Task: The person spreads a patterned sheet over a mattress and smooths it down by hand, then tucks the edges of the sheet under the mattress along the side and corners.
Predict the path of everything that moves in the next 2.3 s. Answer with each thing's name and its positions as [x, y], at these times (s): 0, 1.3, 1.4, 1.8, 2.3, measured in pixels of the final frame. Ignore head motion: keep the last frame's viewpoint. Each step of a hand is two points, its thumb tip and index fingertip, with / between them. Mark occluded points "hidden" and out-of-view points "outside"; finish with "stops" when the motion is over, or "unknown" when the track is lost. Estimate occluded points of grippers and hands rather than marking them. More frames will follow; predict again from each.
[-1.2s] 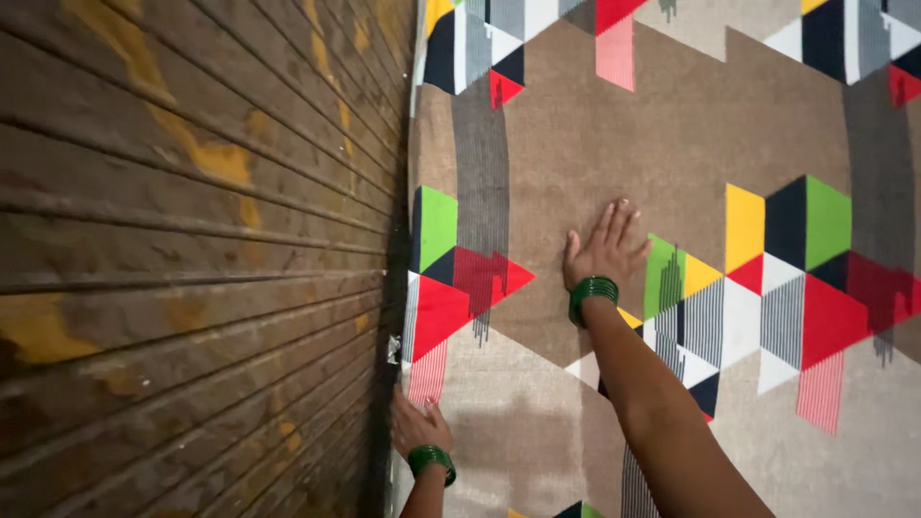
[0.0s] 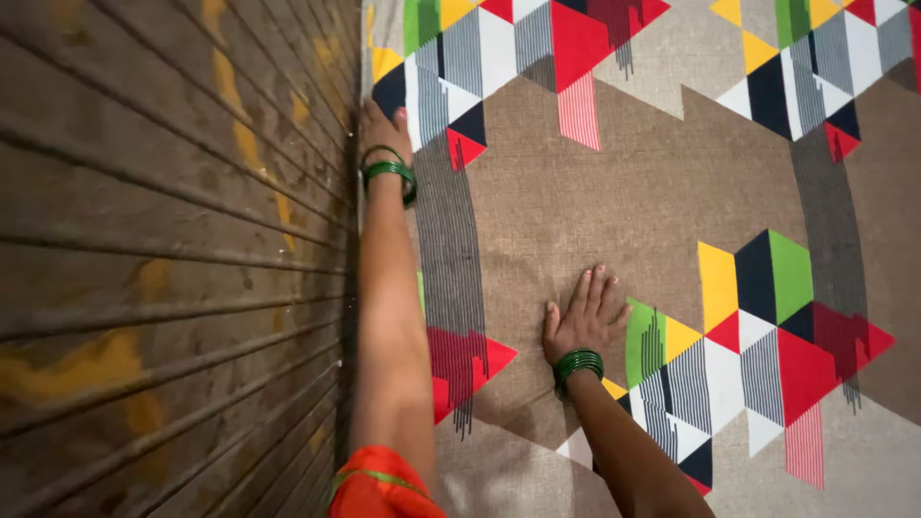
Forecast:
left hand: [400, 109]/[362, 97] [483, 185]/[448, 140] stops
right hand: [551, 304]/[590, 272] [516, 177]/[552, 144] [515, 177]/[551, 144] [516, 201]/[552, 161] [541, 296]/[581, 263]

